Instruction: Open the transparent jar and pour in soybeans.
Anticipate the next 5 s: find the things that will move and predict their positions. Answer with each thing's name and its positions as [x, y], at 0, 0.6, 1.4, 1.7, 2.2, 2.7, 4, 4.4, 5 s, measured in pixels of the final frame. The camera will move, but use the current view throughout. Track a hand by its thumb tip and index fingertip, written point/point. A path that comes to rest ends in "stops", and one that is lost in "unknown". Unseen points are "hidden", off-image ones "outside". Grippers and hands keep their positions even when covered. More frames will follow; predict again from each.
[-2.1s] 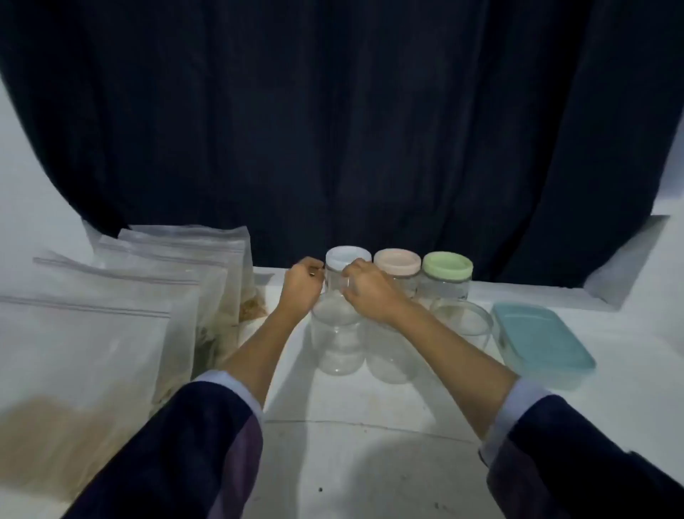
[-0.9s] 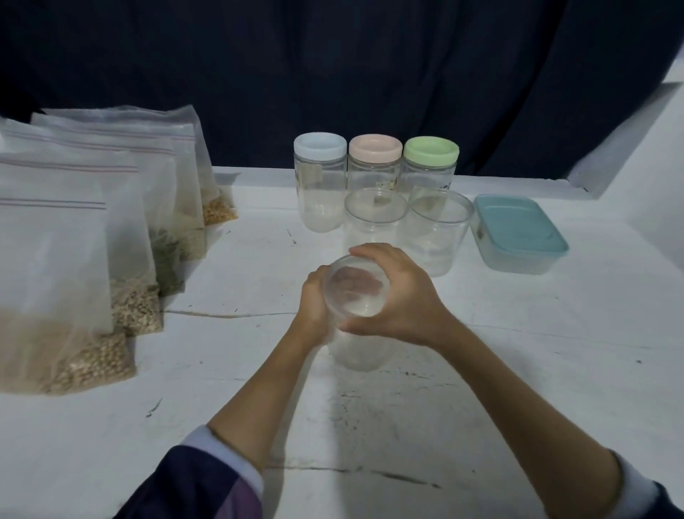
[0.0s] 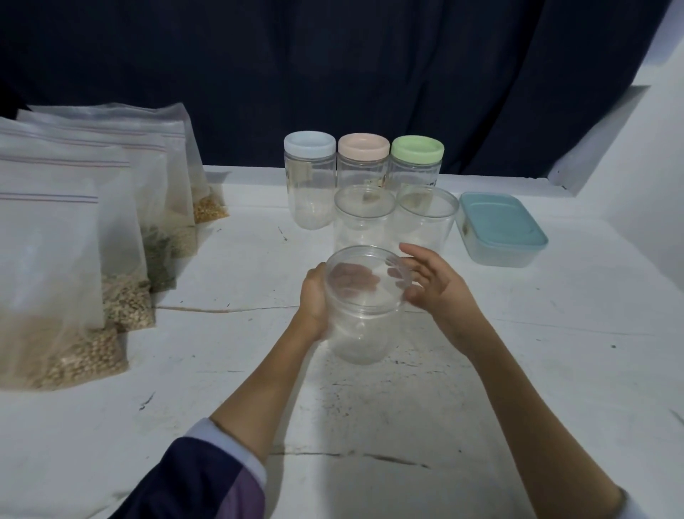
transparent round jar: [363, 317] [362, 321] [346, 323] [340, 323] stops
clear round jar lid: [368, 278] [365, 276] [407, 318] [402, 326] stops
zip bag of soybeans: [45, 295] [45, 295] [45, 295] [45, 295] [45, 295] [39, 287] [169, 327] [199, 323] [229, 339]
left hand: [337, 266]/[368, 275] [337, 273]/[363, 275] [304, 275]/[340, 281] [282, 270]/[300, 262] outside outside [109, 85]/[98, 123] [182, 157]/[188, 192] [216, 211]/[232, 234]
right hand: [389, 290]/[397, 250] [336, 302]/[340, 242] [401, 306]/[429, 291] [415, 237]/[423, 225] [63, 169]/[43, 158] outside [95, 92]/[111, 145] [170, 164]/[191, 202] [222, 204]/[240, 230]

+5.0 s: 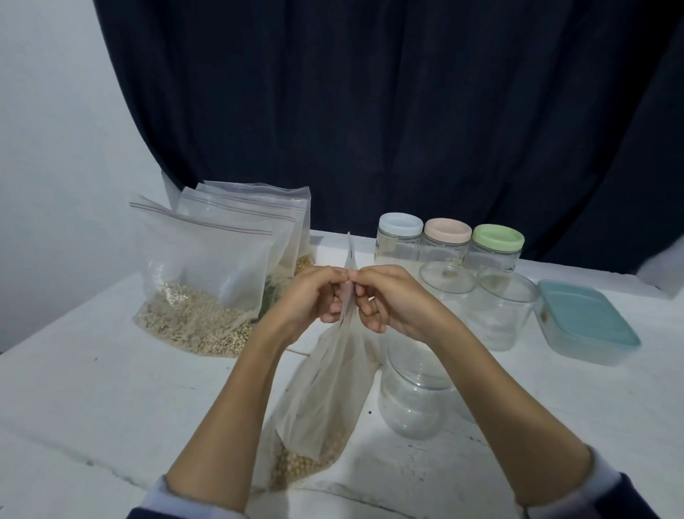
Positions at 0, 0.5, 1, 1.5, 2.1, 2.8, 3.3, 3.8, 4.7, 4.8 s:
zip bag of soybeans: [326, 380] [326, 380] [330, 355] [336, 377] [337, 381] [335, 371] [328, 378] [331, 374] [282, 365] [285, 363]
left hand: [343, 275]/[360, 295] [348, 279]/[349, 299] [343, 211]/[336, 235] [343, 275]/[334, 286] [321, 286]/[301, 292] [263, 278]/[241, 283] [356, 248]/[354, 245] [316, 240]/[327, 250] [222, 254]/[219, 255] [230, 251]/[226, 253]
right hand: [349, 270]/[362, 292] [356, 284]/[354, 297] [346, 230]/[349, 242] [351, 286]/[361, 288] [385, 286]/[382, 291] [431, 287]/[439, 287] [316, 339]/[320, 319] [335, 317]/[340, 322] [332, 239]/[351, 280] [285, 214]/[315, 270]

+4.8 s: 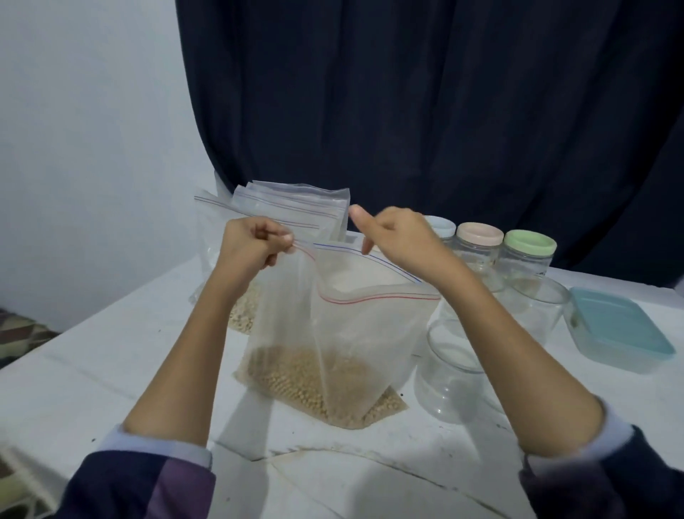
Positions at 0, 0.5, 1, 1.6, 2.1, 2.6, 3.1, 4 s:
zip bag of soybeans: [333, 337] [332, 328] [356, 253] [367, 223] [379, 220] [384, 212] [397, 233] [417, 237]
left hand: [290, 237]/[289, 238] [295, 225]/[294, 224] [259, 236]/[280, 249] [269, 185]/[301, 188] [294, 171]/[305, 172] [298, 156]/[311, 152] [303, 146]/[314, 161] [341, 117]/[337, 152]
right hand: [346, 204]/[365, 256] [302, 252]/[313, 260] [324, 135]/[333, 156] [386, 108]/[385, 137] [414, 115]/[407, 139] [436, 123]/[431, 138] [474, 165]/[465, 178] [509, 184]/[495, 197]

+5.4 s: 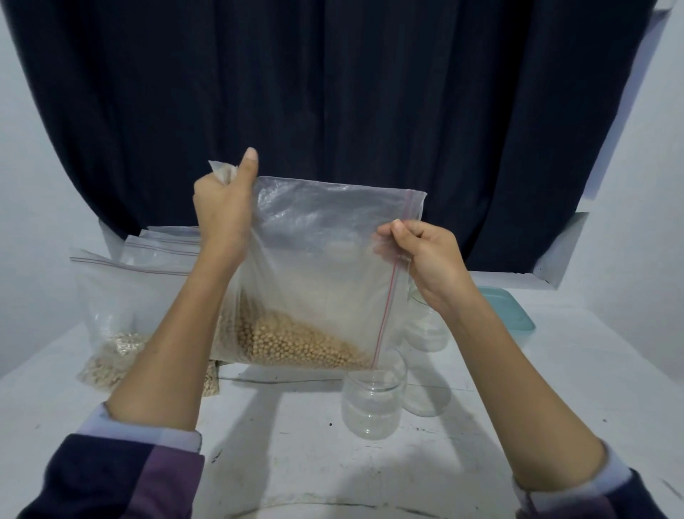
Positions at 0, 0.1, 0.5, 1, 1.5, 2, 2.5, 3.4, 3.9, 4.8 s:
zip bag of soybeans: [312, 276] [313, 277] [314, 278] [314, 279] [315, 277] [309, 275] [307, 274] [297, 273] stops
left hand: [250, 148]/[226, 193] [243, 150]/[228, 192] [234, 150]/[228, 193] [233, 150]/[229, 191] [231, 151]/[229, 193] [220, 152]/[222, 192] [211, 154]/[212, 194] [201, 155]/[201, 196] [205, 156]/[205, 196] [208, 157]/[208, 197]
right hand: [393, 224]/[379, 231] [394, 224]/[381, 231] [392, 224]/[382, 227] [393, 222]/[381, 228] [389, 217]/[379, 226] [386, 214]/[374, 226] [379, 211]/[368, 224] [367, 208]/[356, 223] [372, 208]/[360, 222] [373, 212]/[361, 225]

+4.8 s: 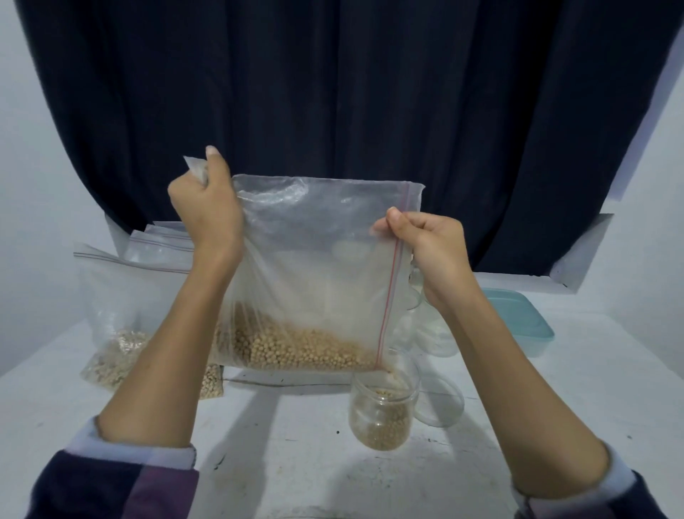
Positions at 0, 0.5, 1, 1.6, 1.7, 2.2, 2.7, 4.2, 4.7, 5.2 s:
left hand: [213, 150]/[213, 194] [217, 151]/[215, 195] [219, 150]/[217, 194] [222, 147]/[223, 193] [220, 147]/[221, 193] [223, 145]/[222, 191] [222, 140]/[219, 186] [221, 137]/[215, 184] [221, 135]/[217, 182] [214, 133]/[207, 180]

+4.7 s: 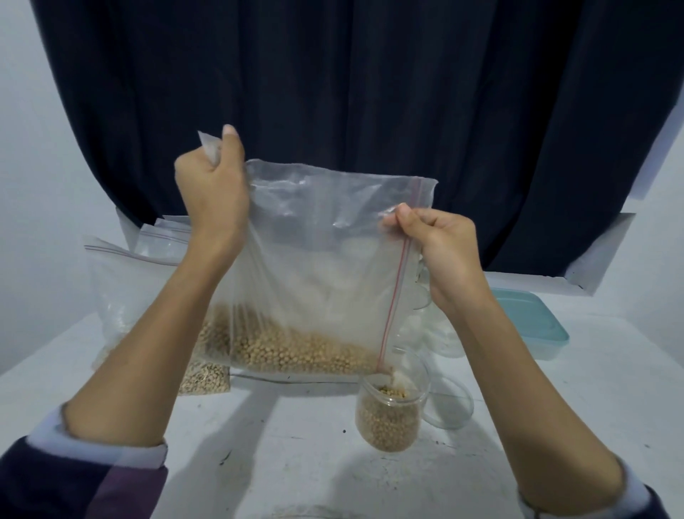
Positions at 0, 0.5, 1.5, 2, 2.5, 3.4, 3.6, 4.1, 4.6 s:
left hand: [230, 127]/[225, 175] [223, 125]/[215, 173] [215, 125]/[208, 171] [217, 130]/[209, 176] [224, 133]/[217, 179] [223, 126]/[219, 176] [213, 129]/[205, 176] [232, 131]/[226, 182] [210, 135]/[203, 182]
right hand: [398, 209]/[384, 220] [396, 206]/[383, 218] [395, 203]/[383, 214] [388, 207]/[377, 219] [383, 210]/[372, 223] [389, 206]/[376, 218] [397, 205]/[383, 217] [383, 213]/[371, 225] [398, 214]/[385, 224]

